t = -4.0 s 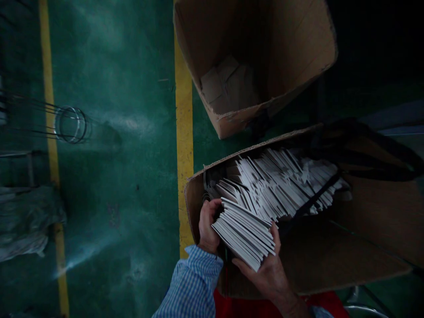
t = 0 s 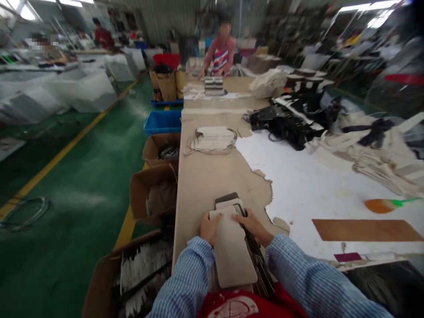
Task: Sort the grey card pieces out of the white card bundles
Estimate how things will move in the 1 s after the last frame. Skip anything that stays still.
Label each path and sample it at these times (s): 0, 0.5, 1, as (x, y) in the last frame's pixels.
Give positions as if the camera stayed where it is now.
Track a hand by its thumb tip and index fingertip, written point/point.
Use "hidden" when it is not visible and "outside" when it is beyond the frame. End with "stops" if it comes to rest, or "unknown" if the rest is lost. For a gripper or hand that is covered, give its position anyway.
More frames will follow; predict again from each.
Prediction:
stack of grey and white card pieces: (234, 246) (231, 238) (228, 239)
left hand: (221, 213)/(218, 214) (209, 234)/(199, 230) (229, 260)/(200, 247)

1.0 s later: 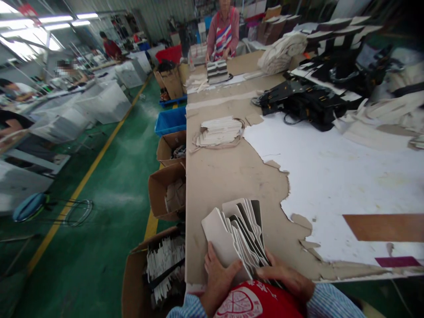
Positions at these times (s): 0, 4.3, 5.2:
stack of grey and white card pieces: (235, 240) (228, 231) (227, 232)
left hand: (237, 262)/(208, 246) (234, 239)/(215, 217) (234, 241)/(214, 217)
right hand: (260, 274)/(248, 254) (237, 230)/(236, 229) (238, 231)/(235, 222)

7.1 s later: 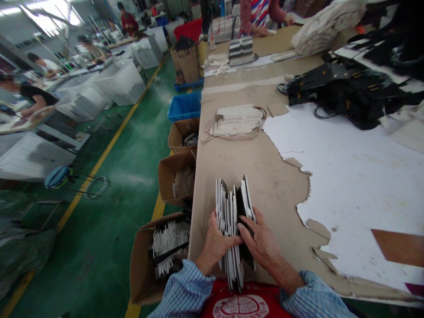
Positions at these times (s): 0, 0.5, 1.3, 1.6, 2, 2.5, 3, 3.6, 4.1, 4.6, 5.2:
left hand: (242, 240)/(221, 211) (241, 241)/(218, 210) (241, 241)/(219, 211) (241, 242)/(219, 211) (239, 241)/(219, 211) (233, 232)/(218, 210) (230, 229)/(221, 209) (238, 234)/(220, 211) (236, 235)/(220, 212) (230, 231)/(216, 212) (231, 236)/(215, 211)
right hand: (242, 226)/(240, 218) (238, 221)/(239, 217) (245, 220)/(243, 212) (240, 220)/(239, 217) (236, 221)/(238, 218) (246, 221)/(240, 208) (234, 222)/(235, 217) (239, 221)/(239, 221) (236, 221)/(238, 220) (245, 222)/(238, 210) (232, 228)/(237, 220)

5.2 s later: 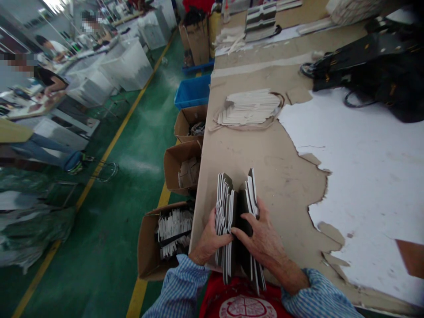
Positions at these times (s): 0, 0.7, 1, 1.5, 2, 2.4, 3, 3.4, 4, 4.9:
left hand: (233, 236)/(218, 207) (232, 238)/(218, 207) (236, 238)/(220, 207) (236, 242)/(220, 208) (238, 245)/(221, 207) (238, 249)/(222, 207) (239, 249)/(222, 208) (240, 250)/(223, 208) (229, 239)/(220, 209) (223, 236)/(218, 209)
right hand: (235, 227)/(241, 218) (245, 230)/(240, 213) (234, 230)/(239, 227) (243, 231)/(236, 218) (235, 227)/(234, 223) (241, 228)/(238, 208) (241, 225)/(237, 217) (233, 225)/(240, 218) stops

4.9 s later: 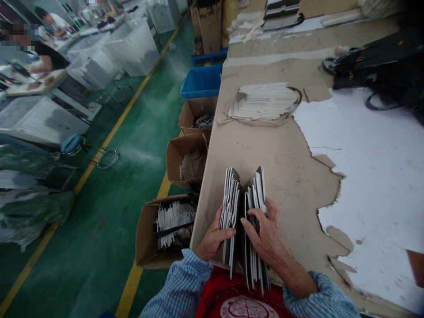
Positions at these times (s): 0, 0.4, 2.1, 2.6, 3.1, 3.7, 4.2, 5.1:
stack of grey and white card pieces: (243, 223) (244, 223) (232, 208) (230, 217) (232, 217) (235, 216) (231, 213) (230, 213)
left hand: (234, 232)/(227, 205) (234, 233)/(228, 205) (232, 218)/(218, 203) (235, 226)/(221, 204) (236, 228)/(225, 205) (240, 232)/(227, 205) (242, 235)/(225, 206) (243, 240)/(227, 206)

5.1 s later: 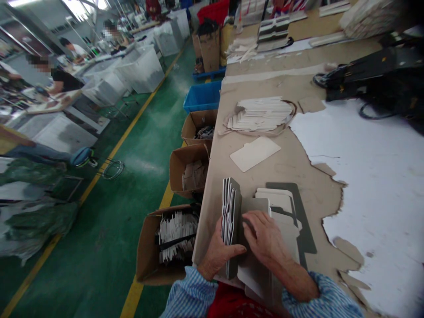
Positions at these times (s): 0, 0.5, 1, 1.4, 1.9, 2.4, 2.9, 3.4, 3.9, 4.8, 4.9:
stack of grey and white card pieces: (231, 223) (229, 222) (228, 223) (228, 212) (229, 213) (228, 222) (229, 224) (230, 223) (232, 224) (229, 222) (229, 222)
single card with grey and cream sides: (255, 154) (255, 154) (255, 154) (251, 153) (255, 158) (267, 184) (240, 258) (240, 258) (240, 258) hidden hidden
left hand: (245, 251)/(228, 216) (238, 240)/(227, 215) (230, 233)/(224, 214) (229, 237)/(222, 216) (229, 236)/(220, 218) (231, 234)/(224, 214) (235, 237)/(228, 215) (238, 242)/(228, 215) (236, 237)/(227, 216) (233, 233)/(227, 216) (229, 229)/(227, 216)
right hand: (247, 224)/(242, 217) (232, 222)/(237, 218) (264, 224)/(259, 212) (250, 164)/(244, 149) (247, 163)/(238, 156) (278, 205)/(264, 206) (247, 244)/(238, 228) (231, 220)/(236, 209) (243, 221)/(244, 209) (232, 220)/(234, 221) (232, 220)/(234, 221)

